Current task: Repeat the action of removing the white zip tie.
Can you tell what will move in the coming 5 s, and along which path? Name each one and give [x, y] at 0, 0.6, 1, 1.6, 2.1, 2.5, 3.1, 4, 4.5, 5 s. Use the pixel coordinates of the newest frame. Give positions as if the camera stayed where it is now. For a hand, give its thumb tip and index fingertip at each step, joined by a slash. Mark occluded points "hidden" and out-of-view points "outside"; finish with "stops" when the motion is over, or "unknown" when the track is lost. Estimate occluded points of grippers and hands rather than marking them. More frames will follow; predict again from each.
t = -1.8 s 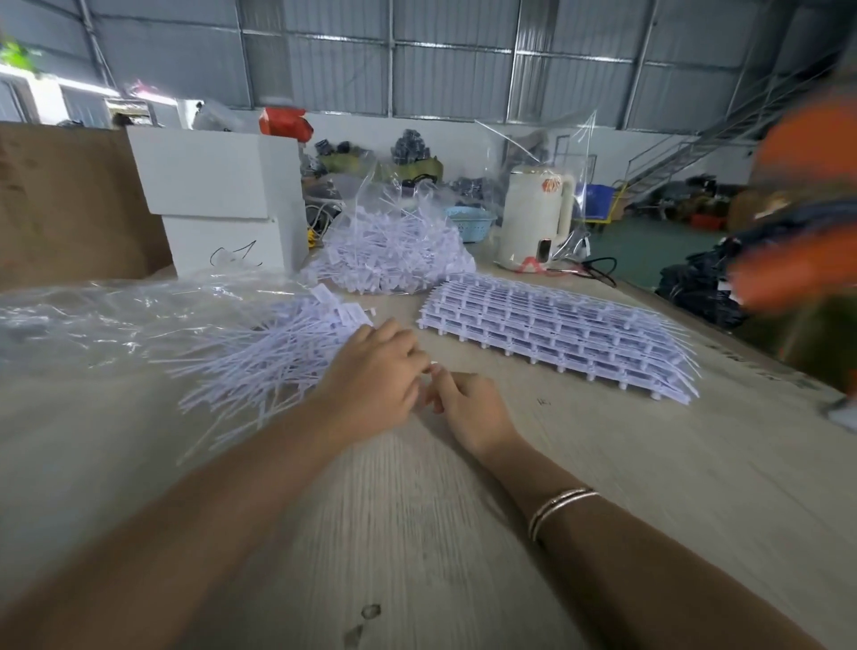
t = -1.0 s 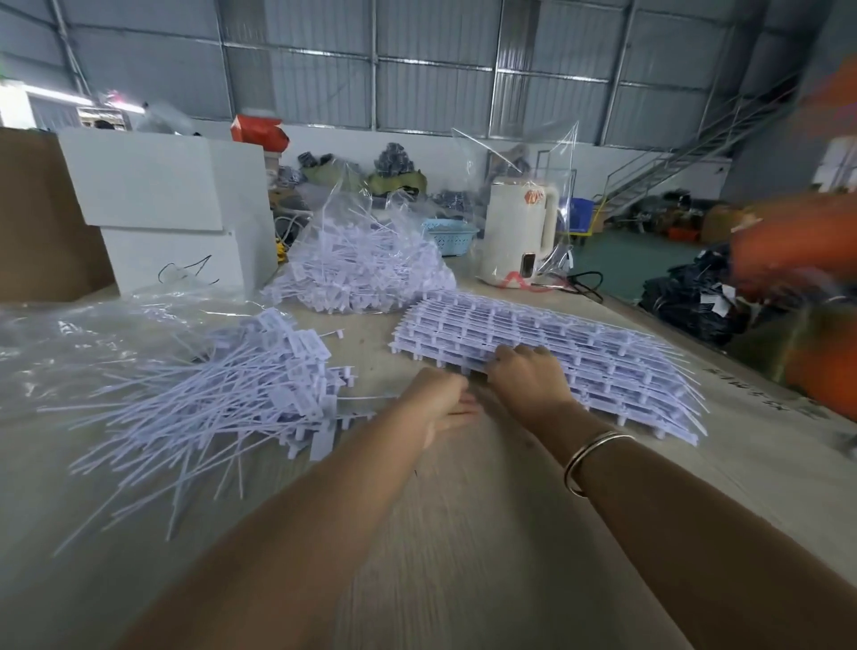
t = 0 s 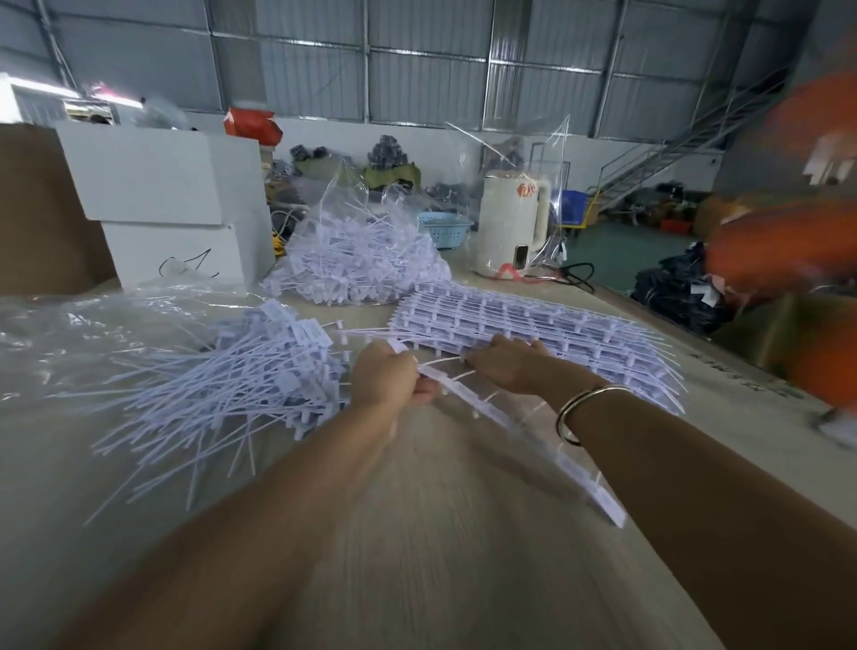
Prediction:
strip of white zip ties: [462, 391] [361, 427] [417, 407] [503, 431] [493, 438] [507, 434] [477, 435] [459, 432] [459, 430] [481, 403]
left hand: [403, 363]/[417, 366] [383, 364]/[396, 353] [337, 431]/[349, 412] [332, 438]/[336, 392] [334, 437]/[333, 453] [325, 425]/[340, 418] [343, 428]/[313, 466] [330, 436]/[318, 419] [321, 427]/[325, 443] [315, 420]/[319, 421]
right hand: [468, 357]/[461, 354] [411, 378]/[378, 329] [467, 376]/[453, 362] [332, 455]/[336, 407] [342, 440]/[332, 438] [347, 439]/[354, 404] [347, 443]/[342, 427] [317, 459]/[321, 416] [347, 453]/[336, 422] [401, 404]/[393, 408]

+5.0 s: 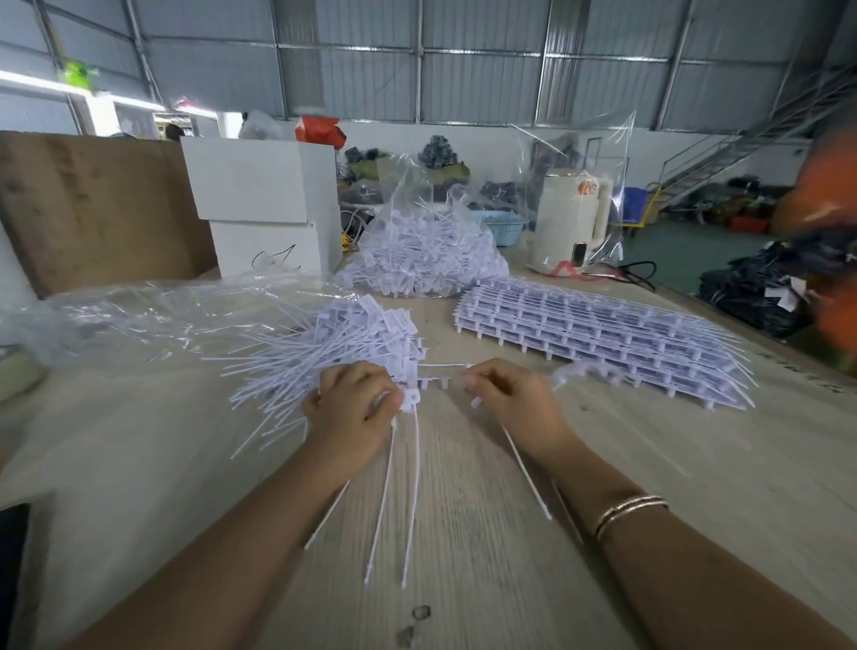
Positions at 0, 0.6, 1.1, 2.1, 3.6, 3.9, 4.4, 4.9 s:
strip of white zip ties: [542, 382] [516, 404] [515, 405] [502, 417] [539, 401] [485, 408] [482, 417] [494, 416]
small bunch of white zip ties: hidden hidden hidden hidden [368, 449] [368, 457] [383, 452] [387, 448]
left hand: [399, 387]/[398, 391] [426, 396]/[411, 422] [421, 403]/[395, 411] [416, 406]/[399, 410] [381, 373]/[387, 385] [423, 393]/[425, 409] [412, 394]/[407, 399] [411, 381]/[410, 398]
right hand: [469, 379]/[462, 383] [404, 421]/[408, 368] [433, 404]/[424, 396] [439, 419]/[434, 405] [486, 379]/[483, 380] [415, 415]/[419, 387] [438, 416]/[433, 407] [449, 392]/[443, 412]

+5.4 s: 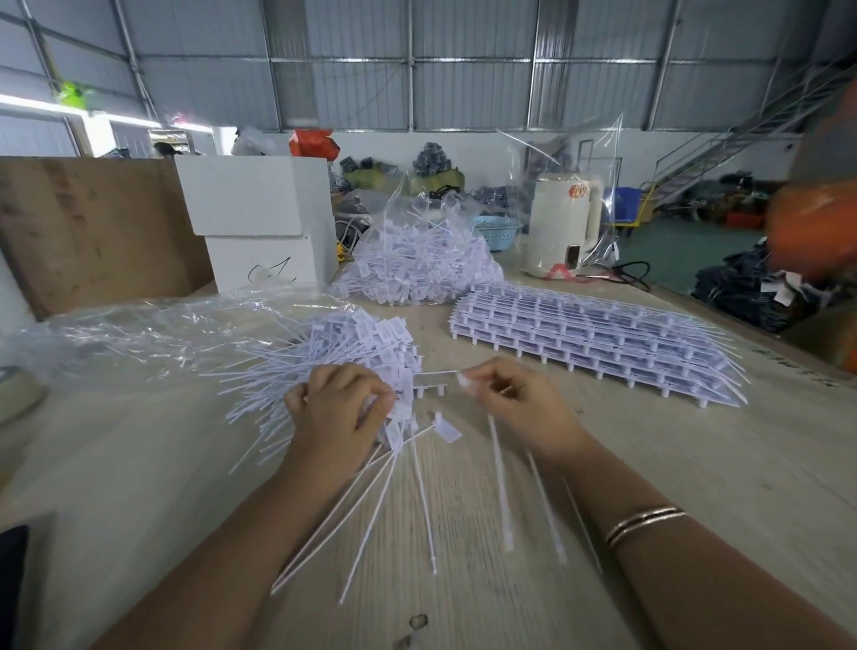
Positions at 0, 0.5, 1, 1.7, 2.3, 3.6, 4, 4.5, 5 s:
strip of white zip ties: [509, 399] [459, 417] [494, 405] [442, 420] [436, 423] hidden hidden hidden hidden
pile of loose white zip ties: [325, 355] [325, 355] [325, 355] [325, 355] [325, 355] [325, 355] [331, 371] [371, 341] [366, 333]
small bunch of white zip ties: [382, 456] [386, 459] [384, 457] [393, 456] [388, 459] [415, 455] [366, 422] hidden hidden
left hand: [394, 388]/[389, 391] [412, 401]/[407, 409] [393, 390]/[396, 403] [418, 402]/[404, 413] [402, 398]/[385, 387] [395, 456]/[394, 435] [352, 422]/[347, 367] [391, 400]/[374, 328] [408, 396]/[392, 322]
right hand: [463, 388]/[458, 385] [435, 427]/[433, 408] [460, 400]/[458, 396] [429, 413]/[423, 430] [426, 408]/[423, 390] [473, 364]/[453, 407] [467, 369]/[444, 408] [446, 381]/[432, 418] [443, 386]/[430, 421]

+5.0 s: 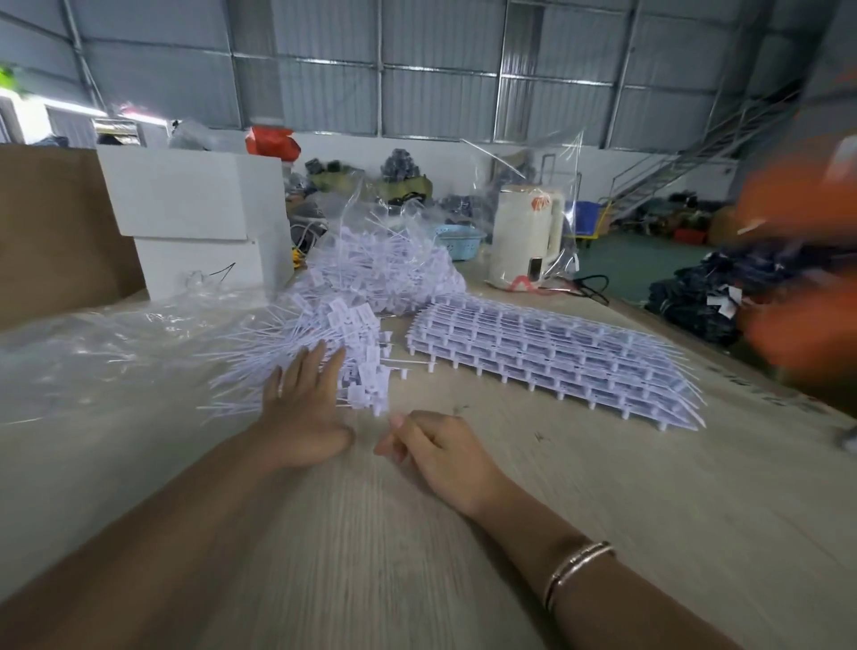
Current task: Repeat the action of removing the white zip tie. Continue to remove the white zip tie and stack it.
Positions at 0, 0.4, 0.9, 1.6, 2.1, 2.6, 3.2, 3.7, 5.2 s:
strip of white zip ties: hidden hidden hidden [539, 313] [548, 318] [542, 277] [490, 409] [440, 436] [298, 407]
left hand: [356, 422]/[340, 340] [453, 430]/[453, 407] [492, 374]/[504, 377] [493, 353]/[503, 361] [493, 348]/[505, 365] [487, 344]/[510, 368] [451, 336]/[463, 338] [424, 328]/[436, 304] [334, 370]/[357, 380]
right hand: [392, 415]/[376, 455] [460, 384]/[464, 410] [505, 354]/[505, 345] [525, 308]/[522, 298] [530, 319]/[537, 320] [543, 262]/[542, 258] [469, 378]/[458, 341] [409, 386]/[393, 371] [493, 306]/[485, 294]

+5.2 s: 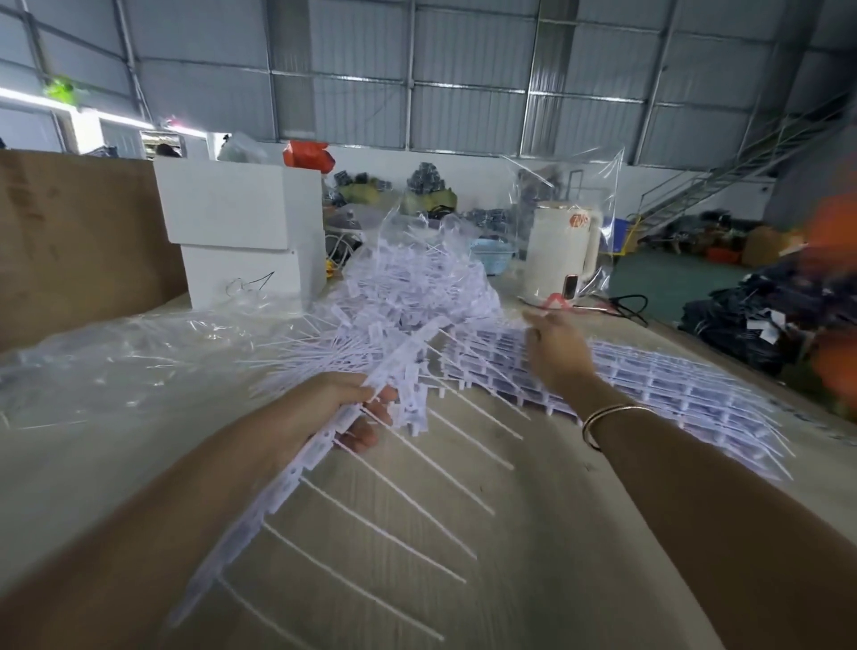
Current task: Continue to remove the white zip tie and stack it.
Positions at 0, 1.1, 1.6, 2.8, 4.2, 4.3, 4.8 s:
strip of white zip ties: [341, 422] [568, 479] [549, 489] [575, 479] [546, 484] [558, 484] [513, 473]
left hand: [378, 386]/[401, 398] [379, 489]/[382, 486] [395, 473]/[381, 484] [382, 463]/[379, 479] [385, 451]/[389, 467] [370, 440]/[379, 462] [385, 444]/[391, 464]
right hand: [537, 326]/[527, 313] [421, 493]/[420, 450] [408, 473]/[398, 469] [453, 440]/[437, 450] [440, 432]/[428, 451] [451, 434]/[438, 444] [424, 477]/[420, 444]

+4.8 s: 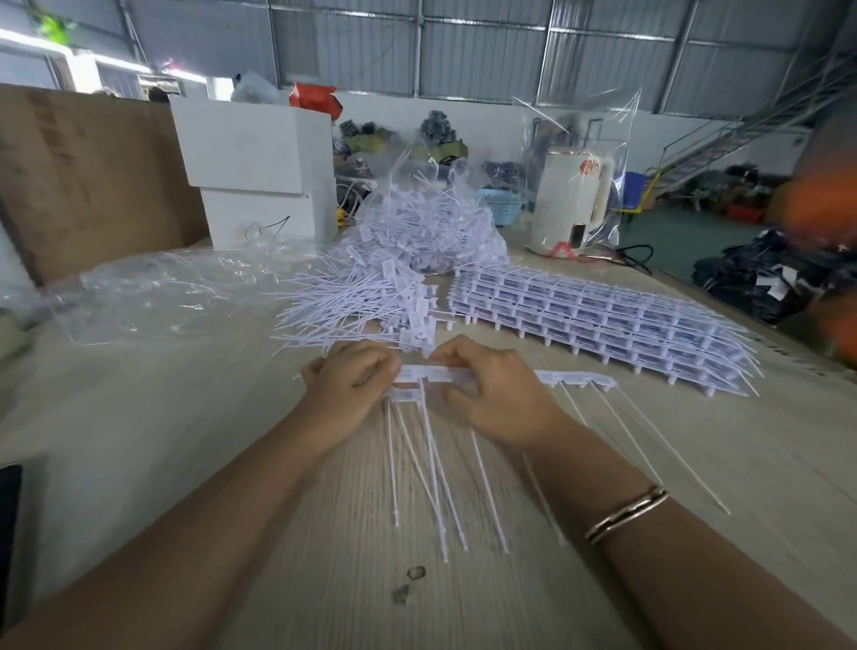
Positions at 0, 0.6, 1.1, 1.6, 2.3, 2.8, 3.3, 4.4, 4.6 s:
strip of white zip ties: [509, 378] [496, 379] [493, 378] [506, 387] [481, 379] [482, 381] [479, 383] [479, 383] [464, 390]
left hand: [400, 354]/[405, 370] [415, 363]/[410, 375] [388, 349]/[396, 364] [410, 353]/[419, 368] [404, 359]/[407, 366] [398, 360]/[395, 368] [406, 374]/[408, 387] [397, 358]/[403, 355] [418, 373]/[414, 383]
right hand: [433, 380]/[430, 355] [430, 361]/[425, 383] [434, 346]/[423, 361] [402, 390]/[413, 359] [429, 356]/[425, 383] [410, 381]/[411, 366] [416, 390]/[413, 359] [414, 384]/[424, 354] [404, 394]/[411, 358]

